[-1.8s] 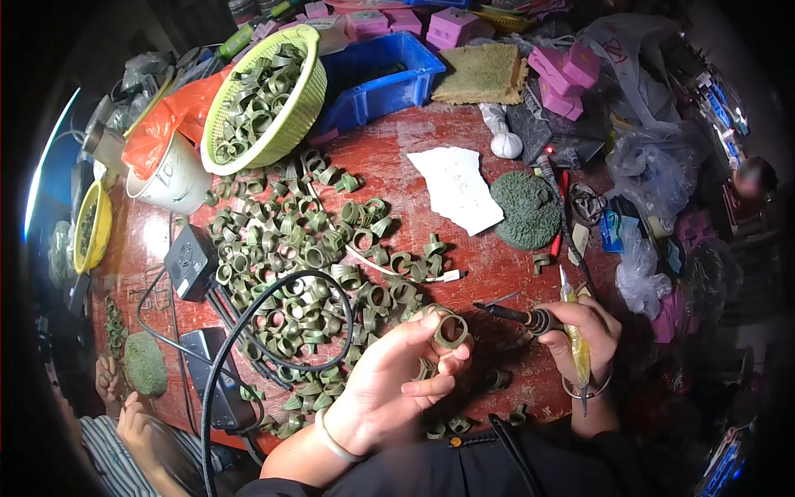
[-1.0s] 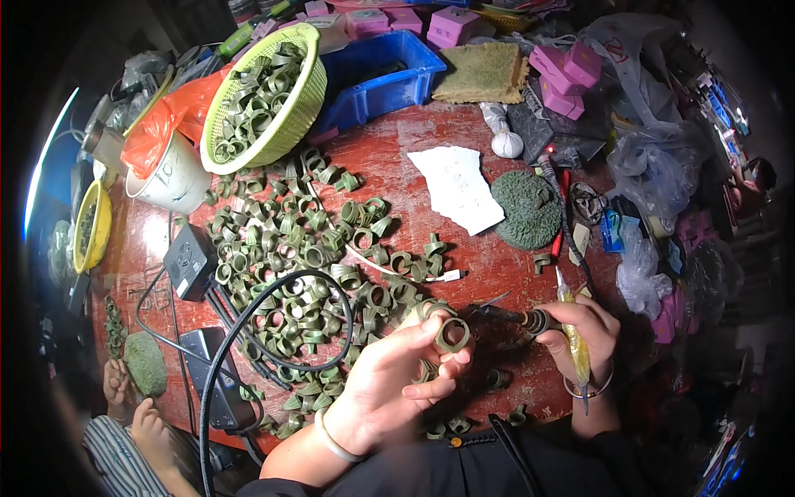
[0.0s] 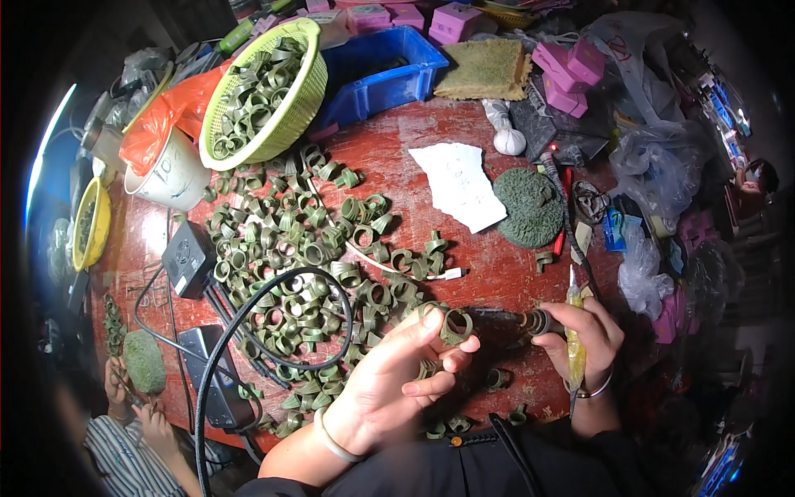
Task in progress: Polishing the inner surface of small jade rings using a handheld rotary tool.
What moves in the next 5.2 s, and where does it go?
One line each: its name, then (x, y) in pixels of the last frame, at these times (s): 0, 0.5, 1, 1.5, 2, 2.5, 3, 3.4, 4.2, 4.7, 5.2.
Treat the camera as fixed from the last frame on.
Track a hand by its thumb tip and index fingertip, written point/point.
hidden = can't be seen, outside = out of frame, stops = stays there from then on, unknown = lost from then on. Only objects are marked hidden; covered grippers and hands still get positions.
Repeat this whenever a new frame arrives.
black corded heated tool: (537, 322) (535, 323) (535, 322) (572, 260) (542, 327) (537, 327) (596, 275) (611, 243) stops
yellow-wrapped carving knife: (575, 338) (574, 340) (574, 339) (592, 307) (580, 341) (575, 341) (615, 326) (612, 275) (527, 345) (538, 333) (543, 335)
green ring: (455, 325) (456, 325) (454, 325) (464, 333) (457, 322) (458, 325) (460, 326) (466, 329) (486, 321) (498, 308) (504, 315)
bunch of green rings: (425, 312) (425, 311) (423, 311) (419, 306) (411, 298) (411, 300) (406, 302) (429, 316) (444, 311) (435, 295) (435, 299)
right hand: (527, 337)/(551, 302) (527, 341)/(551, 305) (526, 337)/(551, 303) (574, 275)/(591, 265) (535, 347)/(555, 307) (530, 345)/(551, 309) (590, 290)/(606, 278) (610, 254)/(620, 241) (500, 329)/(508, 312) (496, 323)/(510, 313) (497, 329)/(515, 317)

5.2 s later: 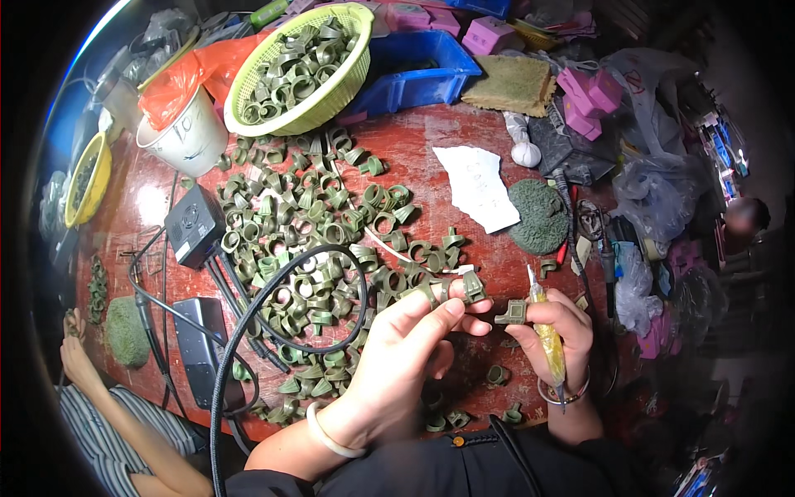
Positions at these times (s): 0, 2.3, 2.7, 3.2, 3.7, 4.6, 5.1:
yellow-wrapped carving knife: (548, 333) (559, 370) (566, 364) (565, 371) (562, 367) (565, 370) (621, 291)
green ring: (513, 312) (480, 323) (480, 325) (476, 321) (474, 323) (482, 331) (477, 326)
left hand: (450, 301)/(465, 289) (465, 334)/(459, 273) (475, 349)/(461, 279) (469, 337)/(466, 273) (464, 337)/(464, 276) (476, 350)/(463, 290) (475, 349)/(462, 289)
right hand: (504, 325)/(524, 314) (512, 367)/(534, 338) (517, 369)/(531, 339) (514, 371)/(528, 341) (510, 365)/(528, 336) (515, 365)/(528, 342) (611, 274)/(618, 266)

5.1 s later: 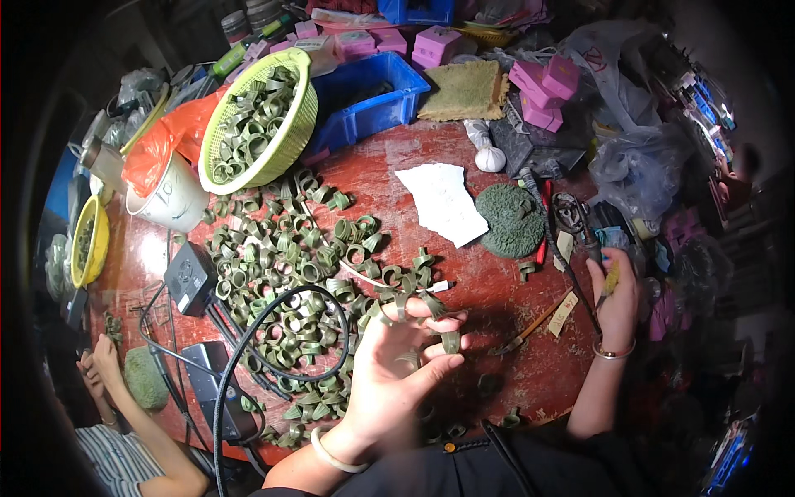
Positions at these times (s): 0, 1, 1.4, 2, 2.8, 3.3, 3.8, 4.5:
black corded heated tool: (595, 252) (524, 331) (523, 331) (525, 333) (598, 243) (595, 257) stops
yellow-wrapped carving knife: (611, 280) (572, 341) (570, 341) (574, 342) (605, 281) (580, 327) (505, 364) (555, 328)
green ring: (450, 340) (433, 324) (431, 326) (428, 325) (427, 338) (449, 339) (455, 355) (486, 326)
bunch of green rings: (412, 306) (389, 298) (386, 300) (384, 301) (396, 309) (409, 305) (426, 315) (408, 314)
left hand: (453, 362)/(429, 308) (437, 342)/(408, 298) (436, 343)/(404, 301) (435, 344)/(405, 300) (434, 356)/(400, 307) (447, 359)/(426, 312) (464, 367)/(445, 318) (419, 333)/(411, 324)
right hand: (599, 264)/(605, 255) (521, 346)/(550, 317) (521, 346)/(548, 317) (529, 347)/(557, 317) (599, 259)/(609, 249) (548, 297)/(556, 281) (462, 349)/(476, 334) (502, 318)/(511, 310)

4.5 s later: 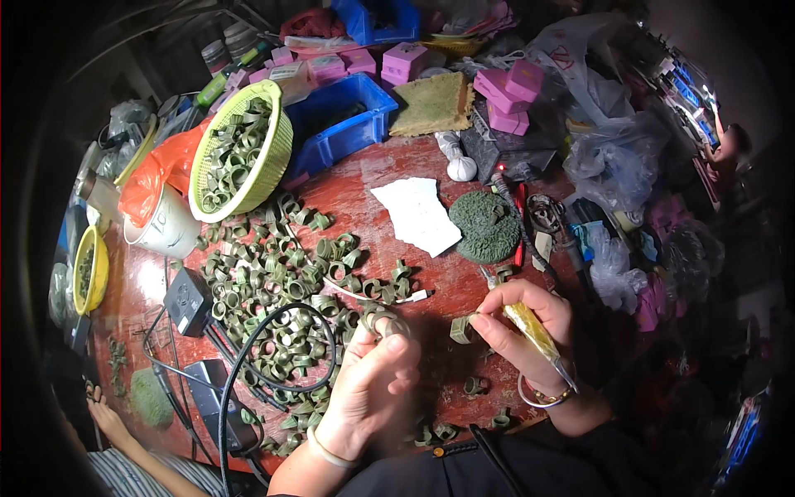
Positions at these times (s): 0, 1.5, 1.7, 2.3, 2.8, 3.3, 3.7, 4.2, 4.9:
yellow-wrapped carving knife: (530, 327) (526, 333) (529, 328) (533, 306) (453, 297) (477, 373) (501, 373) (516, 346) (525, 307)
green ring: (461, 329) (427, 365) (433, 366) (412, 334) hidden hidden hidden hidden hidden
green ring: (401, 271) (401, 271) (401, 271) (401, 271) (411, 275) (421, 358) (410, 338) (419, 342) (424, 346)
bunch of green rings: (385, 323) (403, 330) (406, 332) (381, 314) (362, 315) (408, 334) (372, 317) (392, 323) (388, 321)
left hand: (396, 340)/(390, 332) (403, 347)/(422, 342) (410, 349)/(430, 341) (417, 351)/(408, 321) (384, 331)/(380, 316) (445, 375)/(434, 336) (411, 361)/(398, 322) (413, 355)/(414, 327) (431, 365)/(418, 329)
right hand: (476, 320)/(485, 313) (476, 365)/(481, 345) (481, 350)/(487, 328) (484, 316)/(484, 300) (438, 281)/(426, 272) (460, 367)/(442, 345) (458, 378)/(461, 346) (465, 359)/(468, 333) (496, 329)/(485, 316)

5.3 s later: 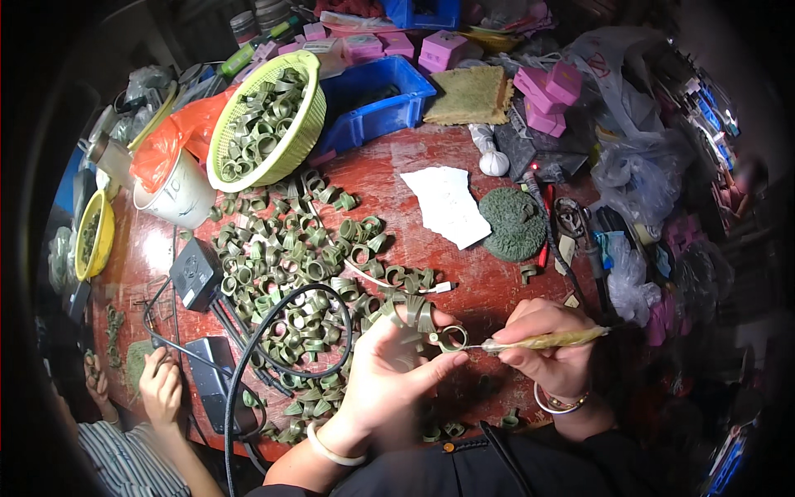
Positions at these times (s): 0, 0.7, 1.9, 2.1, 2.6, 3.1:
yellow-wrapped carving knife: (550, 339) (552, 328) (558, 303) (546, 303) (488, 339) (472, 358)
left hand: (454, 360)/(439, 322) (457, 359)/(440, 327) (241, 60)/(238, 82) (247, 60)/(242, 90) (347, 85)/(334, 61) (415, 325)/(400, 356)
right hand: (500, 346)/(505, 327) (510, 335)/(514, 319) (517, 307)/(516, 292) (502, 307)/(495, 291) (447, 332)/(434, 306) (454, 346)/(437, 316)

